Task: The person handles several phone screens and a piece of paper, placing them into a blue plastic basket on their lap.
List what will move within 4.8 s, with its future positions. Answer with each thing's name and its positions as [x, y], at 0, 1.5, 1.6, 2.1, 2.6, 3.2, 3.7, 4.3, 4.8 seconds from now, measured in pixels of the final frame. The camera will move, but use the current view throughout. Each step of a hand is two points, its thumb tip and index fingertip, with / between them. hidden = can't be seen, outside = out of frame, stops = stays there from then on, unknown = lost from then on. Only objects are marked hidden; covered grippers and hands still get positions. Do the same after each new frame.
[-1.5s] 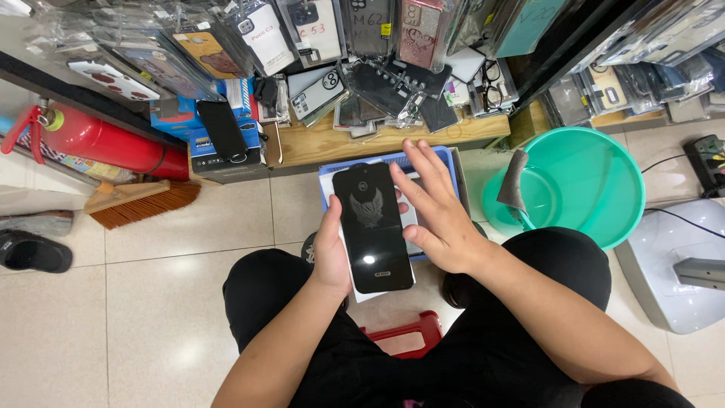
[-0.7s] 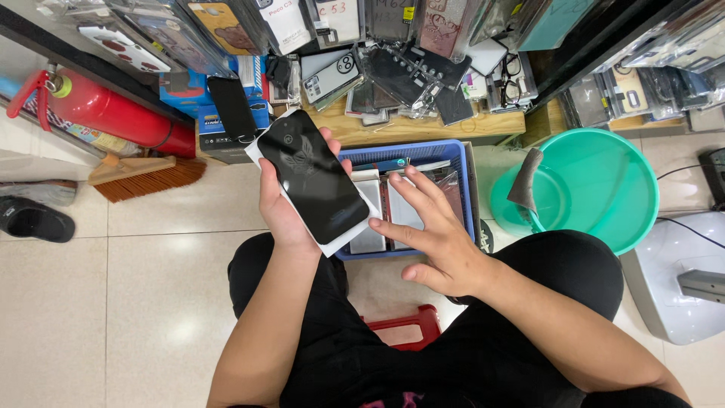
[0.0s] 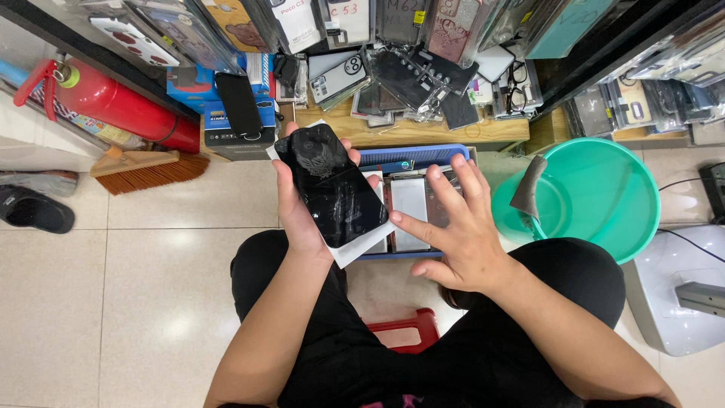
black glass screen protector with eagle logo: [332, 187] [413, 219] [411, 218] [437, 218] [480, 204] [484, 203] [486, 196] [483, 202] [437, 206]
white paper sleeve: [356, 248] [400, 238] [398, 231] [390, 225] [382, 217] [386, 220] [388, 220] [387, 219] [403, 204]
left hand: [271, 155]/[315, 127] [439, 245]/[421, 169] [434, 243]/[401, 167] [398, 210]/[382, 157] [377, 195]/[371, 152] [385, 195]/[381, 157] [389, 196]/[386, 159] [387, 196]/[390, 160] [419, 211]/[405, 162]
right hand: [412, 280]/[391, 220] [454, 216]/[428, 167] [440, 206]/[433, 155] [462, 180]/[439, 144] [537, 166]/[483, 123] [539, 175]/[490, 128] [542, 157]/[494, 118] [540, 168]/[488, 124] [446, 206]/[466, 139]

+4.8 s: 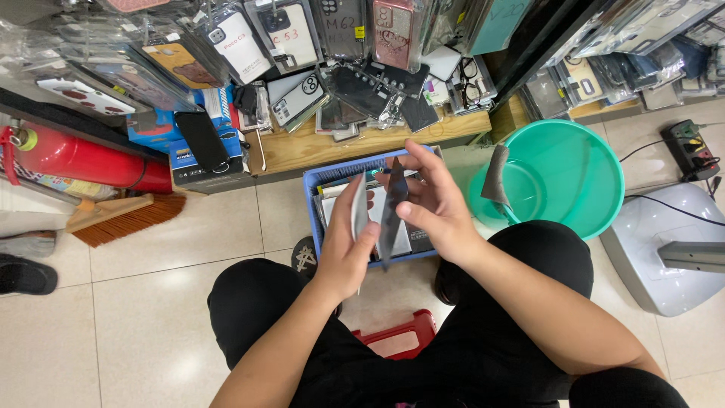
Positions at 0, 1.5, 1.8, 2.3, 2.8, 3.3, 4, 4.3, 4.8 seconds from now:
black glass screen protector with eagle logo: [392, 212] [330, 213] [340, 218] [355, 220] [422, 203] [409, 219] [408, 218] [413, 214] [442, 168]
white paper sleeve: [359, 215] [346, 276] [350, 279] [365, 286] [371, 231] [375, 227] [380, 222] [382, 226] [367, 247]
left hand: [372, 220]/[358, 174] [296, 209]/[347, 182] [307, 214]/[357, 188] [328, 201]/[367, 184] [362, 209]/[369, 202] [375, 221]/[372, 230] [373, 219]/[365, 227] [373, 223]/[368, 226] [368, 216]/[371, 214]
right hand: [399, 212]/[409, 144] [411, 182]/[387, 171] [407, 185]/[383, 172] [384, 205]/[376, 164] [441, 181]/[441, 113] [429, 201]/[425, 126] [420, 201]/[421, 130] [427, 191]/[427, 126] [482, 137]/[470, 108]

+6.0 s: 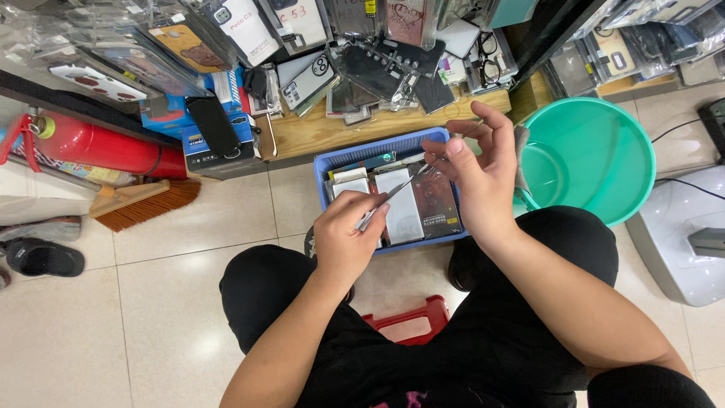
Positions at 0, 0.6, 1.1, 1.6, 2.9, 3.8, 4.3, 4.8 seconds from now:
black glass screen protector with eagle logo: [402, 187] [376, 185] hidden hidden hidden hidden hidden hidden
white paper sleeve: [367, 221] [373, 237] [368, 244] [372, 235] [381, 217] [330, 212] [357, 216] [346, 226]
left hand: [383, 205]/[386, 198] [362, 202]/[365, 209] [366, 192]/[368, 185] [392, 207]/[382, 212] [363, 195]/[368, 209] [312, 158]/[316, 165] [279, 157]/[281, 151] [296, 166]/[294, 158]
right hand: [455, 141]/[475, 107] [382, 213]/[377, 166] [384, 212]/[379, 191] [395, 197]/[391, 173] [379, 201]/[377, 217] [381, 182]/[372, 178] [371, 211]/[373, 212] [362, 218]/[377, 223]

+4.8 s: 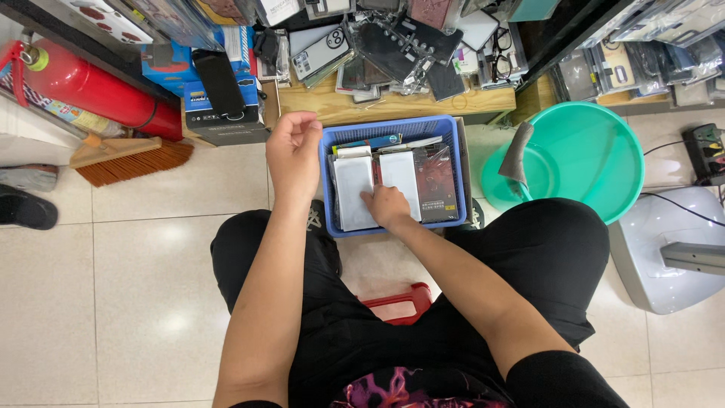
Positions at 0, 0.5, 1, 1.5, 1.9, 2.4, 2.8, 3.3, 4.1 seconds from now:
white paper sleeve: [399, 181] [399, 181] [399, 181] [399, 181] [399, 181] [394, 174] [385, 161] [399, 135] [393, 63]
left hand: [316, 123]/[314, 114] [319, 124]/[319, 116] [326, 129]/[327, 121] [334, 132]/[336, 126] [341, 137]/[343, 132] [346, 141]/[348, 137] [344, 141]/[347, 137] [350, 119]/[323, 105] [306, 145]/[397, 142]
right hand: [364, 193]/[377, 201] [384, 190]/[414, 172] [383, 196]/[403, 186] [382, 199]/[406, 173] [384, 194]/[415, 168] [386, 190]/[415, 172] [384, 173]/[413, 156] [395, 136]/[395, 131] [380, 221]/[377, 232]

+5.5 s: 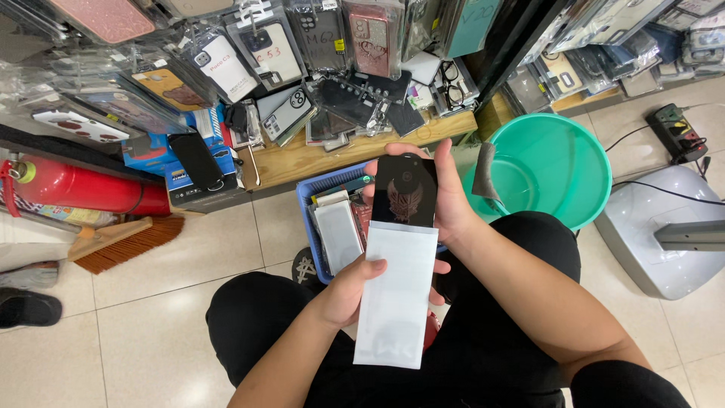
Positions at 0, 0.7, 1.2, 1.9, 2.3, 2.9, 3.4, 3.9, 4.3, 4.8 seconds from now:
white paper sleeve: [395, 296] [396, 306] [350, 331] [332, 323] [306, 311] [338, 331] [335, 326] [332, 322] [341, 335] [338, 316]
black glass screen protector with eagle logo: [404, 195] [415, 203] [370, 267] [341, 255] [304, 237] [357, 265] [311, 240] [335, 252] [364, 269] [331, 243]
left hand: [385, 258]/[438, 249] [373, 234]/[432, 242] [335, 222]/[384, 214] [299, 212]/[345, 193] [249, 207]/[316, 200] [320, 226]/[366, 212] [257, 200]/[329, 196] [287, 208]/[347, 198] [333, 234]/[385, 227] [288, 200]/[346, 193]
right hand: [448, 142]/[387, 149] [475, 121]/[410, 128] [387, 190]/[349, 188] [361, 282]/[327, 222] [352, 355]/[309, 311] [386, 246]/[345, 198] [341, 351]/[303, 319] [356, 310]/[319, 276] [381, 260]/[345, 209] [349, 336]/[307, 300]

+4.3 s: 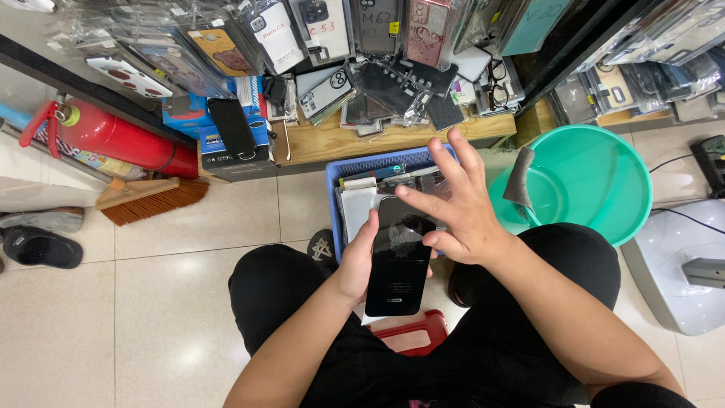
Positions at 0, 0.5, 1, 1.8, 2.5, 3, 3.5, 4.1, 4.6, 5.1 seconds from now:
white paper sleeve: [369, 318] [370, 300] [372, 319] [378, 307] [351, 268] [346, 262] [356, 268] [347, 271] [338, 240] [378, 252]
black glass screen protector with eagle logo: [400, 257] [371, 227] [402, 267] [389, 240] [324, 206] [328, 202] [323, 209] [336, 212] [356, 220] [395, 232]
left hand: [373, 218]/[426, 218] [334, 177]/[393, 178] [376, 218]/[418, 214] [359, 201]/[394, 187] [276, 175]/[322, 156] [271, 182]/[284, 146] [262, 185]/[287, 149] [277, 186]/[299, 152] [321, 188]/[328, 156] [420, 271]/[408, 184]
right hand: [426, 250]/[395, 194] [381, 321]/[342, 279] [408, 261]/[381, 204] [417, 245]/[406, 170] [405, 291]/[367, 233] [386, 319]/[355, 264] [405, 296]/[376, 242] [397, 319]/[367, 268] [404, 331]/[365, 290] [433, 283]/[395, 234]

